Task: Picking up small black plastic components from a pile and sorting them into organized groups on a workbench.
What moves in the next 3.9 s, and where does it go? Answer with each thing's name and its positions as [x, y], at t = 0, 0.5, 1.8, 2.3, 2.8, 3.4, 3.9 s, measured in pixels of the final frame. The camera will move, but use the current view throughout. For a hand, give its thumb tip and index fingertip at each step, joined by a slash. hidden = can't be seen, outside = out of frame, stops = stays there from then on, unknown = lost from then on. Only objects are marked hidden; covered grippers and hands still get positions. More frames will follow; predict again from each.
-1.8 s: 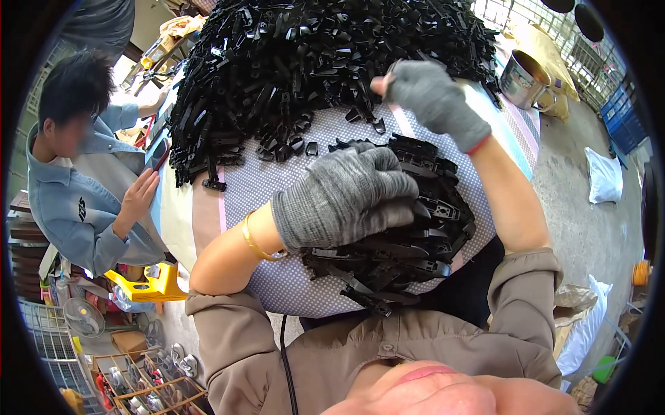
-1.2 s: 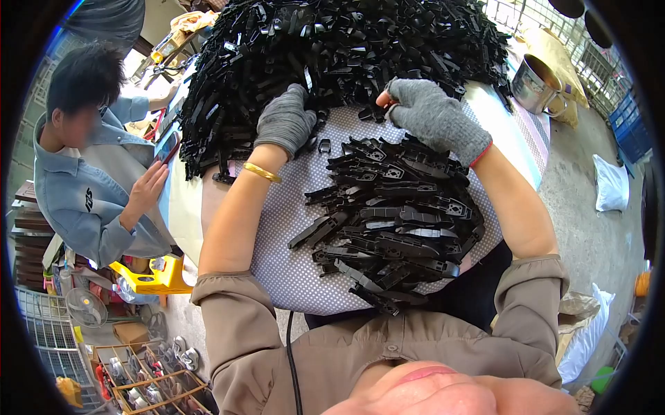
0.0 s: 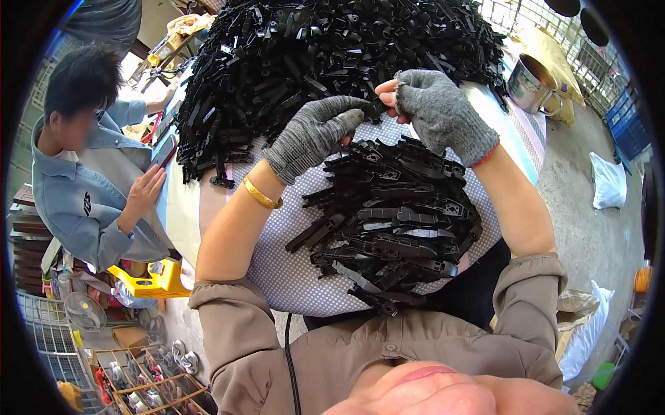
small heap of black plastic clips: [391, 220] [391, 220] [391, 220] [403, 239] [418, 266] [405, 269] [403, 252]
black plastic clip: [366, 112] [388, 117] [373, 113] hidden hidden hidden hidden
left hand: [362, 114]/[367, 111] [392, 142]/[392, 135] [368, 116]/[363, 116] [370, 226]/[364, 174] [403, 299]/[409, 239] [381, 216]/[368, 166] [374, 249]/[360, 187]
right hand: [382, 91]/[376, 96] [385, 71]/[359, 110] [378, 112]/[381, 115] [411, 212]/[396, 160] [440, 285]/[442, 226] [493, 252]/[483, 249] [400, 189]/[396, 175]

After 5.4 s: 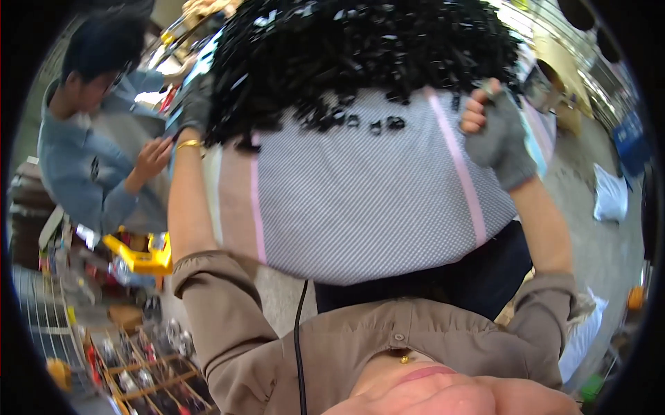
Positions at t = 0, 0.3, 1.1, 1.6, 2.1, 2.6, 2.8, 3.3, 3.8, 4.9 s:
large pile of black plastic parts: [343, 54] [353, 44] [356, 46] [352, 53] [341, 61] [346, 68] stops
black plastic clip: hidden hidden hidden hidden hidden hidden hidden hidden [405, 154] [400, 121]
left hand: [194, 94]/[188, 82] [209, 74]/[210, 65] [236, 63]/[238, 51] [287, 52]/[277, 45] [358, 74]/[335, 42] [416, 133]/[406, 82] [424, 186]/[413, 152] [414, 180]/[405, 161] [403, 171]/[405, 154] [394, 129]/[398, 117]
right hand: [485, 79]/[470, 95] [486, 71]/[455, 70] [491, 65]/[487, 91] [496, 66]/[490, 89] [421, 69]/[427, 59] [422, 97]/[426, 90] [426, 99]/[430, 94] [448, 146]/[453, 138] [459, 143]/[462, 132] [417, 102]/[410, 106]

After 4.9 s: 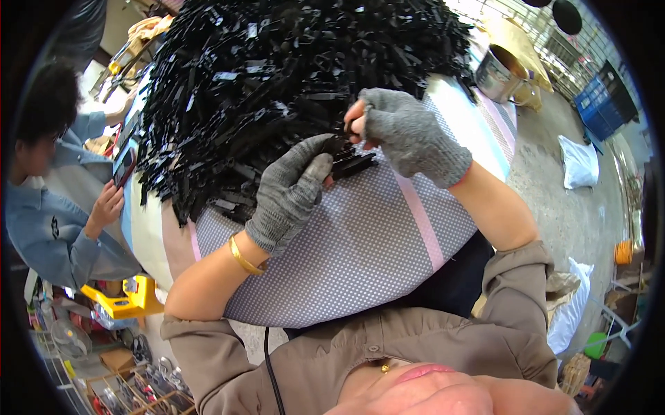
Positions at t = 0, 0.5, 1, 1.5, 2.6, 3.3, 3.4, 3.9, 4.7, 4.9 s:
black plastic clip: [337, 143] [337, 140] [334, 142] [341, 168] [381, 219] stops
black plastic clip: hidden hidden hidden hidden [334, 172] [335, 145] [337, 145] [351, 156] [377, 199] [377, 199]
left hand: [326, 160]/[332, 141] [326, 156]/[330, 140] [322, 160]/[325, 154] [366, 194]/[369, 175] [335, 183]/[346, 153] [329, 161]/[332, 149] [329, 159]/[331, 148] [334, 169]/[337, 162] [364, 181]/[374, 125] [360, 178]/[373, 126]
right hand: [349, 123]/[344, 127] [351, 119]/[347, 127] [347, 130]/[346, 135] [348, 123]/[313, 161] [372, 95]/[371, 87] [346, 118]/[339, 121] [346, 121]/[339, 123] [344, 125]/[335, 138] [416, 70]/[399, 44] [398, 99]/[372, 64]

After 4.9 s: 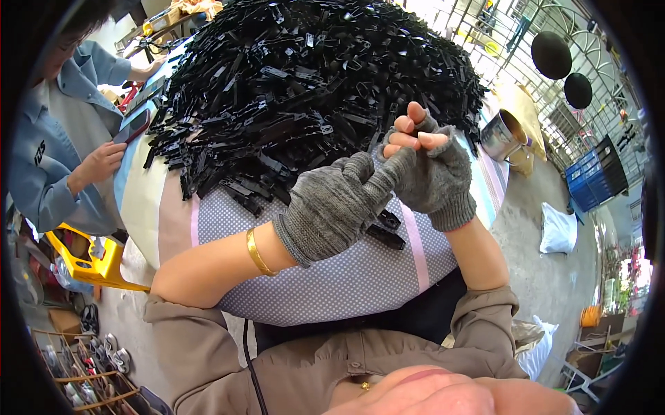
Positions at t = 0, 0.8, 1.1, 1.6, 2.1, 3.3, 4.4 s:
black plastic clip: hidden hidden hidden [343, 179] [359, 166] hidden [372, 237]
left hand: [378, 195]/[405, 152] [347, 197]/[360, 175] [353, 188]/[367, 154] [335, 202]/[343, 187] [355, 179]/[363, 165] [379, 216]/[383, 200] [341, 166]/[350, 143]
right hand: [427, 137]/[415, 104] [404, 136]/[403, 126] [402, 144]/[402, 133] [402, 137]/[402, 132] [375, 153]/[368, 147] [380, 150]/[345, 170] [396, 127]/[392, 126]

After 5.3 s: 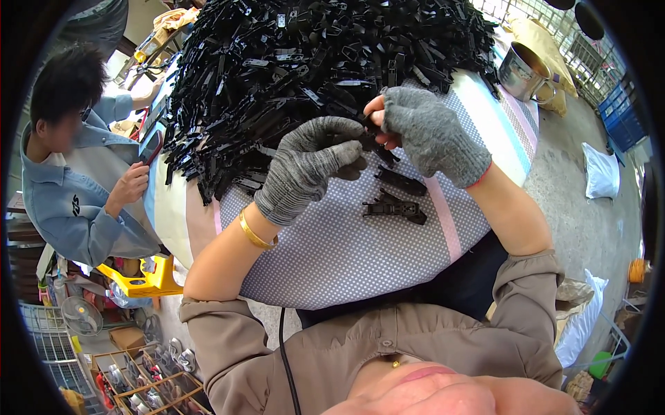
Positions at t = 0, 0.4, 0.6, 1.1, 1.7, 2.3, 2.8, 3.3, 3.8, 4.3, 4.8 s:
black plastic clip: [368, 131] [359, 125] [365, 129] [362, 133] [349, 143] [337, 153] [397, 183] stops
black plastic clip: hidden hidden hidden hidden hidden hidden hidden [355, 139] [365, 139] [386, 176] [407, 217]
left hand: [353, 146]/[356, 131] [351, 139]/[352, 123] [356, 149]/[358, 136] [348, 139]/[355, 143] [394, 195]/[392, 172] [329, 175]/[321, 161] [389, 166]/[380, 148] [355, 153]/[360, 138] [355, 152]/[359, 148] [385, 182]/[389, 162] [403, 238]/[407, 208]
right hand: [375, 112]/[367, 114] [382, 102]/[375, 104] [382, 102]/[374, 105] [379, 114]/[376, 114] [388, 78]/[349, 131] [353, 161]/[356, 146] [415, 120]/[411, 115] [373, 127]/[367, 123] [372, 127]/[366, 125] [349, 140]/[336, 147] [431, 105]/[428, 93]

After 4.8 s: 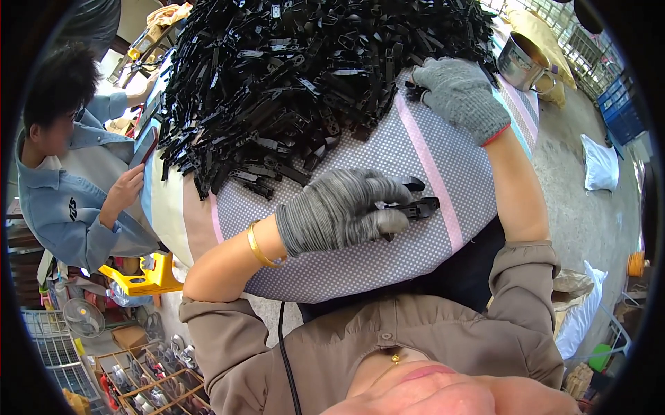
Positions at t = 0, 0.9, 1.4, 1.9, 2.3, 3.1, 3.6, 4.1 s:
black plastic clip: hidden [348, 116] [361, 128] [363, 126] [363, 128] [389, 190] stops
black plastic clip: hidden hidden hidden hidden hidden hidden [299, 120] [338, 117]
left hand: [403, 230]/[407, 199] [354, 129]/[364, 123] [353, 142]/[360, 133] [351, 136]/[360, 127] [352, 141]/[349, 148] [373, 193]/[367, 151] [290, 136]/[288, 112] [329, 140]/[325, 123]
right hand: [429, 94]/[426, 82] [363, 117]/[361, 113] [371, 125]/[365, 117] [369, 105]/[365, 106] [371, 118]/[369, 110] [386, 75]/[385, 74] [373, 106]/[376, 93] [364, 126]/[367, 121]

